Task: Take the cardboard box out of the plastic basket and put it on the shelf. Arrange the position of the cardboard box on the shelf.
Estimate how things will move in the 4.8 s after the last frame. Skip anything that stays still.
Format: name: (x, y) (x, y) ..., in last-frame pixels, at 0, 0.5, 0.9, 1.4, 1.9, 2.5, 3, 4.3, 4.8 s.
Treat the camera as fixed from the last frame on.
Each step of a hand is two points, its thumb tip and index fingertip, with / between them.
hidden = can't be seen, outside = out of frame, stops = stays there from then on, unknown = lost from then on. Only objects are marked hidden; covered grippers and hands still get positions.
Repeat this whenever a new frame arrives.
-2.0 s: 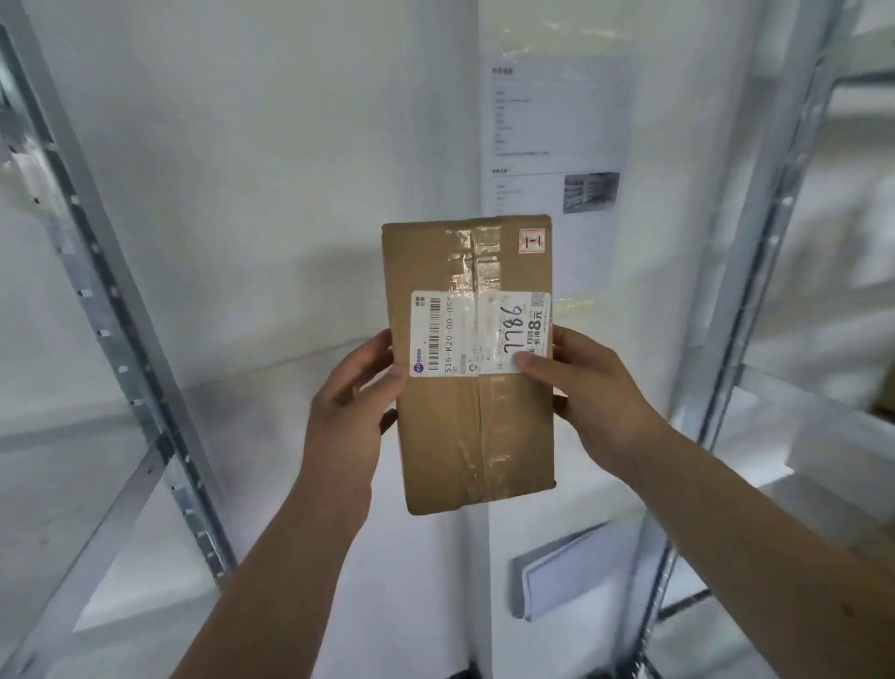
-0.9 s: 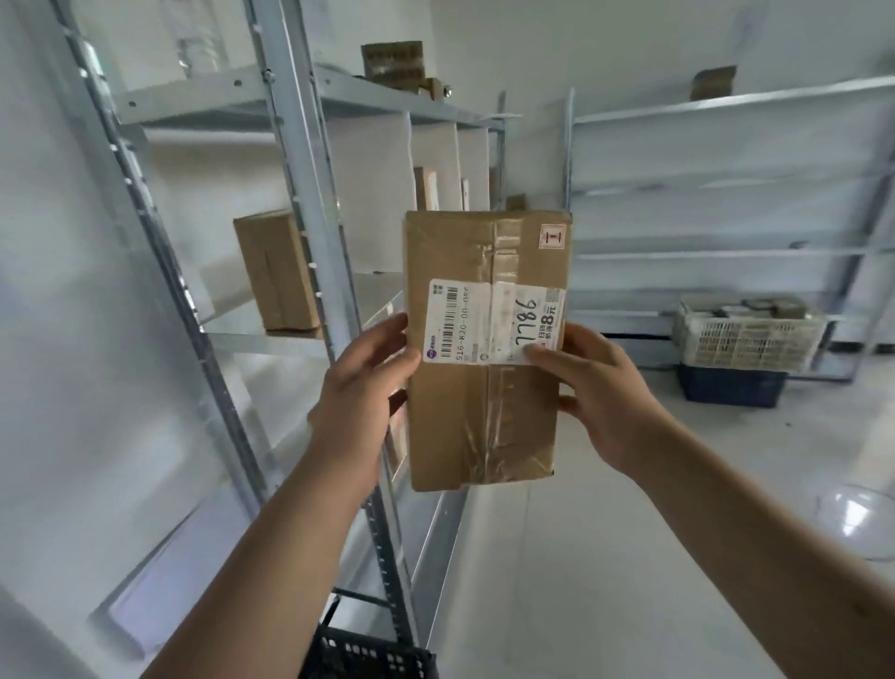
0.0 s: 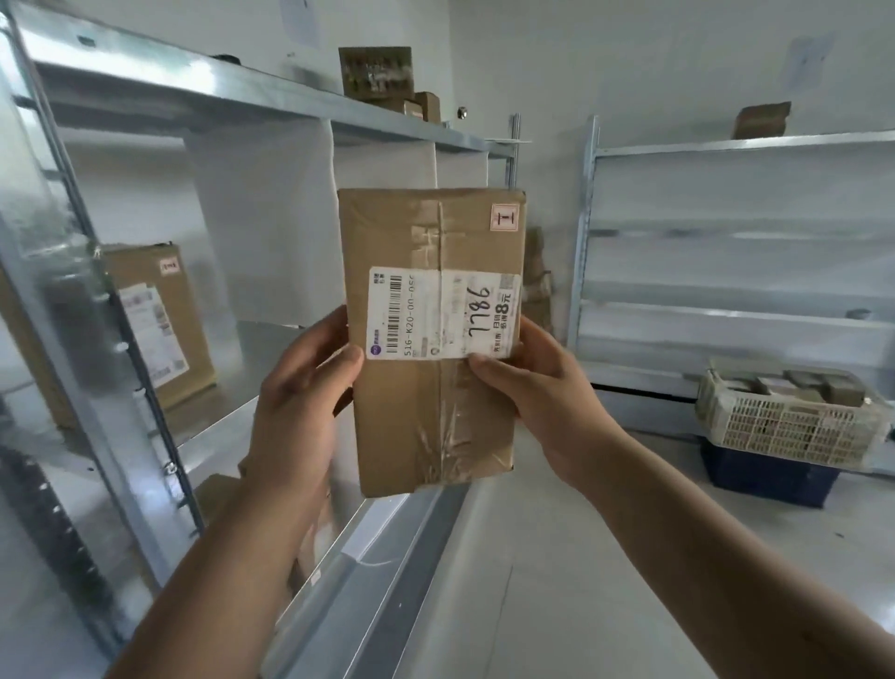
tall cardboard box with sideways 7786 label: (434, 340) (344, 283) (323, 266) (293, 280) (252, 277) stops
left hand: (353, 352)/(363, 310) (304, 291)/(300, 258) (305, 276)/(282, 245) (287, 313)/(251, 275) (246, 309)/(207, 270) (250, 315)/(201, 274) (341, 334)/(300, 321) (632, 387)/(612, 345) (717, 281)/(699, 245)
right hand: (474, 363)/(475, 320) (371, 303)/(371, 268) (347, 280)/(342, 252) (322, 303)/(313, 266) (281, 299)/(272, 271) (281, 295)/(277, 272) (348, 329)/(346, 304) (628, 344)/(611, 306) (720, 267)/(727, 234)

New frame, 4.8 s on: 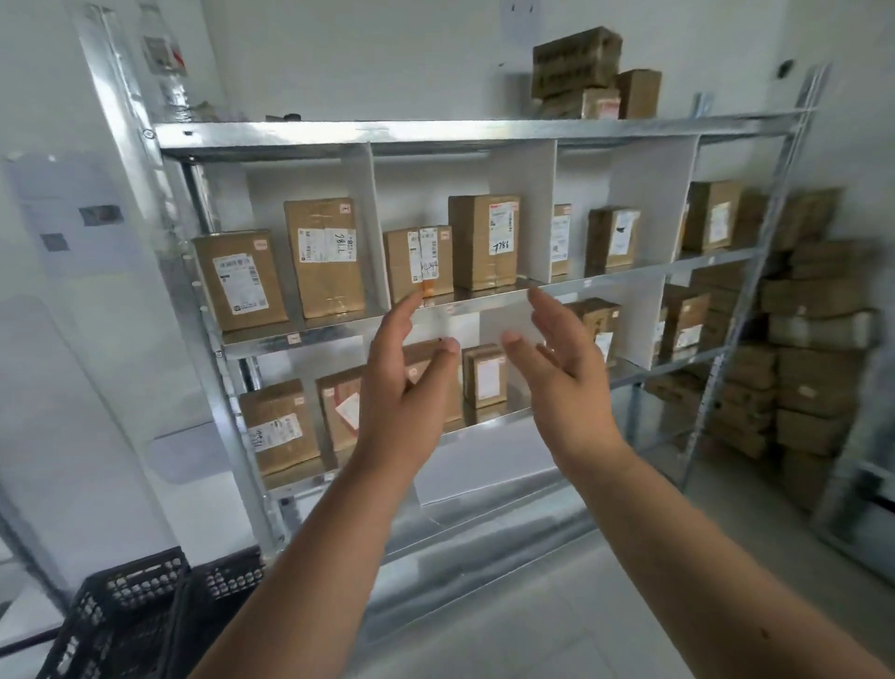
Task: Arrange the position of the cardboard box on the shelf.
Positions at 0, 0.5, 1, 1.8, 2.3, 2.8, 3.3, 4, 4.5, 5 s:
left hand: (452, 338)/(430, 289) (718, 326)/(689, 273) (745, 328)/(722, 276) (468, 364)/(433, 322) (329, 349)/(300, 318) (274, 325)/(245, 301) (257, 281)/(229, 274) (240, 295)/(216, 289) (236, 287)/(202, 290) (257, 277)/(233, 273)
right hand: (506, 325)/(528, 283) (790, 344)/(825, 294) (813, 350)/(841, 304) (518, 364)/(518, 329) (374, 338)/(377, 312) (304, 322)/(312, 300) (281, 301)/(280, 281) (250, 296)/(265, 277) (242, 294)/(267, 274) (262, 300)/(257, 282)

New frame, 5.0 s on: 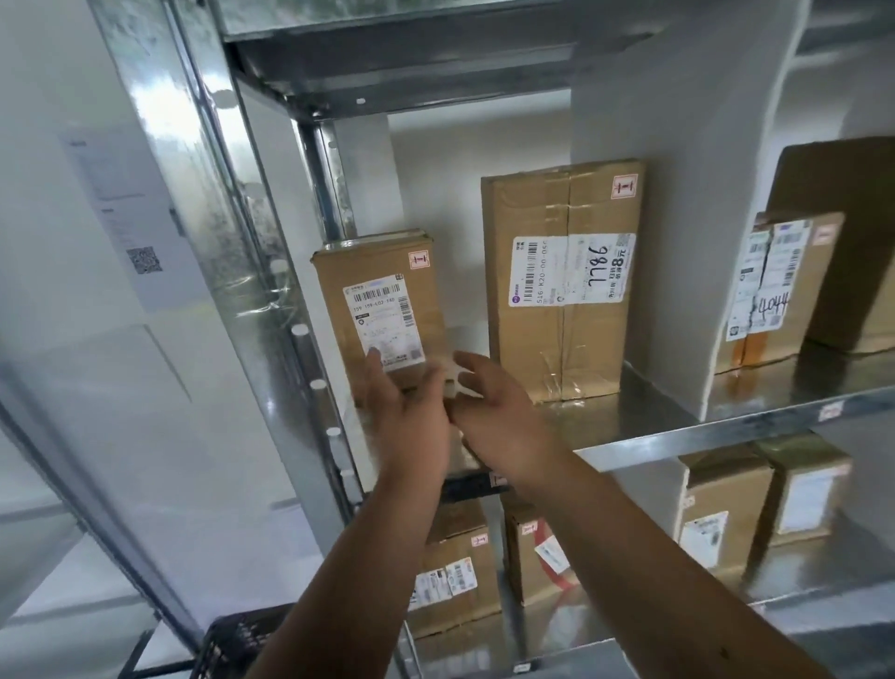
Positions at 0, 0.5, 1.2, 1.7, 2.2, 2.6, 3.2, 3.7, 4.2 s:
tall cardboard box with sideways 7786 label: (562, 284) (562, 284) (538, 263) (530, 259) (531, 267) stops
cardboard box marked 4044 with orange tape: (773, 290) (773, 290) (773, 290) (773, 290) (773, 290) (773, 290) (773, 290) (725, 270) (692, 266)
left hand: (436, 350)/(386, 331) (531, 369)/(484, 344) (534, 364)/(506, 326) (529, 355)/(492, 320) (542, 352)/(504, 325) (723, 364)/(711, 324) (829, 330)/(731, 296) (717, 321)/(666, 296) (700, 305)/(616, 291)
right hand: (444, 398)/(436, 361) (590, 383)/(612, 328) (558, 346)/(577, 297) (554, 349)/(575, 291) (594, 369)/(596, 335) (766, 384)/(765, 354) (856, 347)/(854, 303) (751, 329)/(750, 299) (720, 331)/(729, 284)

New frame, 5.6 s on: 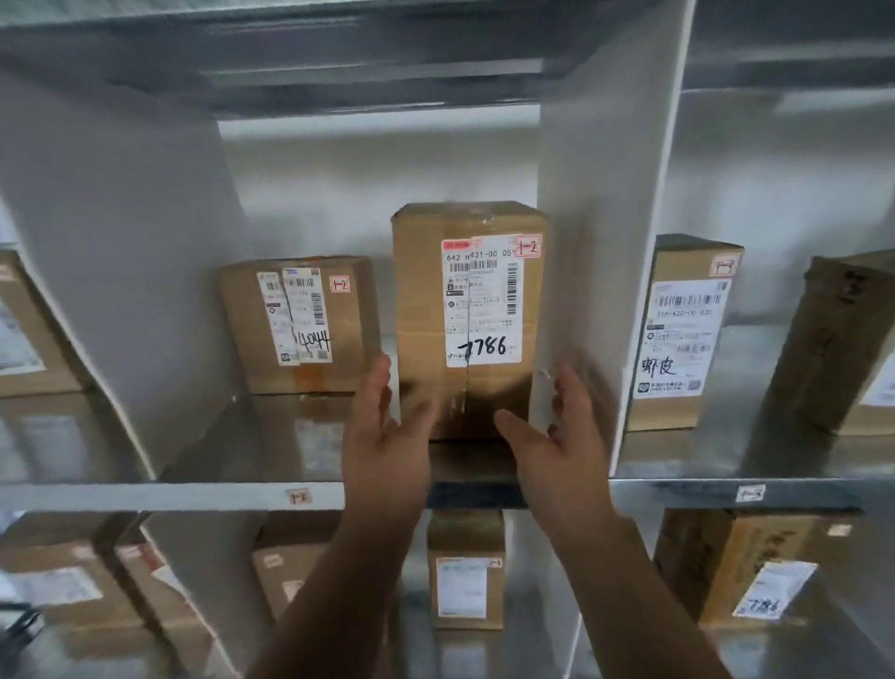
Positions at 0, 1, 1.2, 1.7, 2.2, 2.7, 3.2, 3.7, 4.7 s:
large cardboard box with red-topped 7786 label: (468, 319) (459, 289) (456, 292) (453, 297) (453, 297) (453, 297) (453, 297) (453, 297) hidden
narrow cardboard box with handwritten Chinese characters: (681, 333) (681, 333) (681, 333) (681, 333) (681, 333) (671, 310) (626, 293) (621, 309) (621, 309)
small cardboard box marked 040563: (843, 344) (843, 344) (843, 344) (843, 344) (843, 344) (843, 344) (843, 344) (843, 344) (827, 309)
left hand: (427, 402)/(390, 357) (442, 361)/(406, 325) (436, 357)/(384, 323) (526, 396)/(511, 345) (774, 431)/(732, 349) (704, 376)/(660, 341) (649, 354)/(617, 325) (761, 379)/(722, 322) (858, 395)/(853, 320)
right hand: (499, 410)/(557, 357) (471, 370)/(479, 330) (466, 379)/(478, 343) (559, 414)/(586, 366) (768, 417)/(799, 359) (690, 352)/(686, 325) (638, 341)/(645, 315) (779, 361)/(799, 324) (879, 378)/(876, 321)

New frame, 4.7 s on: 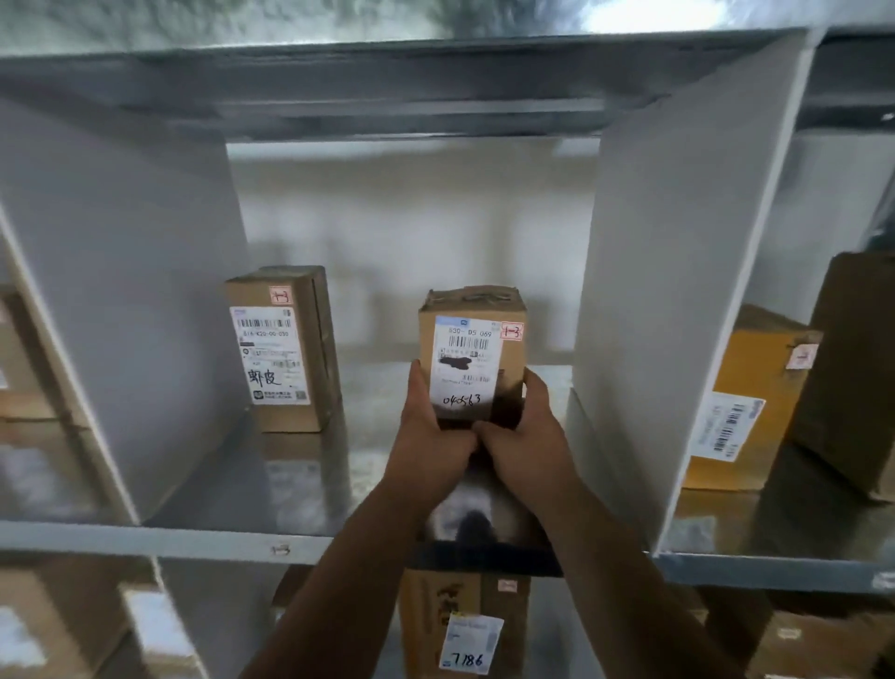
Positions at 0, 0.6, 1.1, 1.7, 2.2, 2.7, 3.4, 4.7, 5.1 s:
small orange-taped box: (745, 400) (745, 400) (745, 400) (745, 400) (745, 400) (709, 379) (664, 354) (597, 361) (597, 361)
large worn cardboard box with yellow-topped 7786 label: (853, 371) (853, 371) (853, 371) (853, 371) (853, 371) (853, 371) (853, 371) (894, 364) (878, 347)
left hand: (461, 448)/(456, 372) (463, 421)/(431, 346) (469, 427)/(428, 363) (826, 610)/(804, 529) (809, 498)/(734, 429) (727, 433)/(660, 376) (728, 403)/(652, 355) outside outside/(894, 389)
right hand: (483, 432)/(510, 372) (480, 411)/(501, 356) (486, 444)/(496, 408) (820, 590)/(836, 534) (869, 498)/(865, 442) (777, 433)/(765, 383) (730, 404)/(716, 366) outside outside

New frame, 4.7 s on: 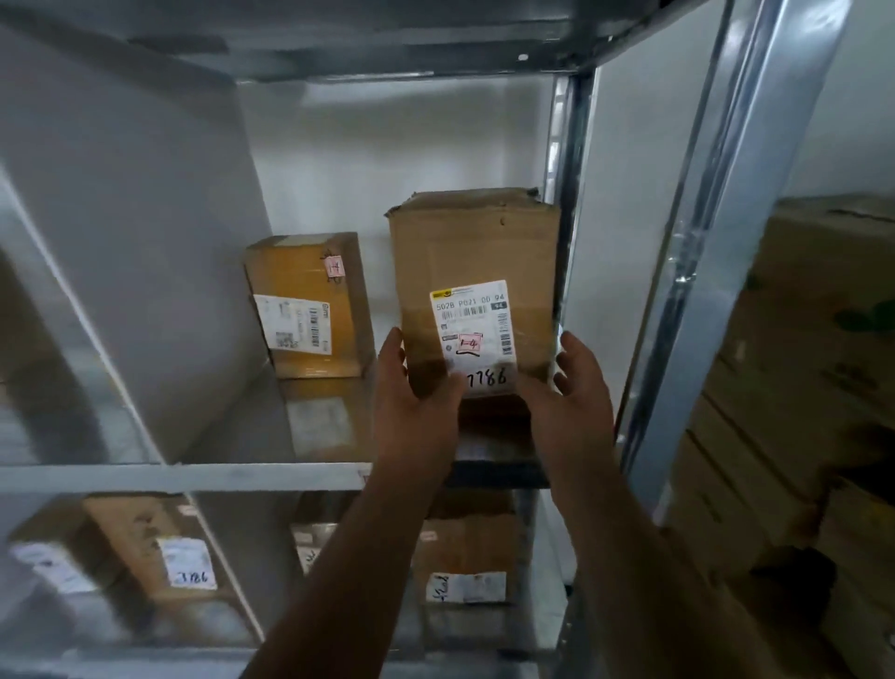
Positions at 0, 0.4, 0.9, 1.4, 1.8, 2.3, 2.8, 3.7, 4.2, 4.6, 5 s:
large worn cardboard box with yellow-topped 7786 label: (473, 297) (477, 282) (470, 277) (469, 306) (469, 306) hidden hidden hidden hidden hidden hidden
cardboard box marked 8025 with reddish tape marks: (468, 550) (468, 550) (468, 550) (468, 550) (468, 550) (468, 550) (468, 550) (474, 487) stops
left hand: (462, 369)/(427, 326) (478, 379)/(439, 318) (473, 361)/(438, 304) (436, 355)/(410, 316) (405, 532)/(405, 499) outside/(422, 650) (445, 603)/(417, 569) (438, 539)/(439, 532) (452, 598)/(417, 554) (379, 622)/(354, 577) (336, 631)/(313, 571)
right hand: (512, 363)/(554, 324) (490, 360)/(518, 329) (482, 334)/(507, 312) (478, 361)/(492, 341) (481, 512)/(471, 500) outside/(530, 645) (481, 605)/(512, 574) (489, 534)/(505, 507) (480, 587)/(491, 568) (443, 598)/(446, 581) (366, 597)/(390, 577)

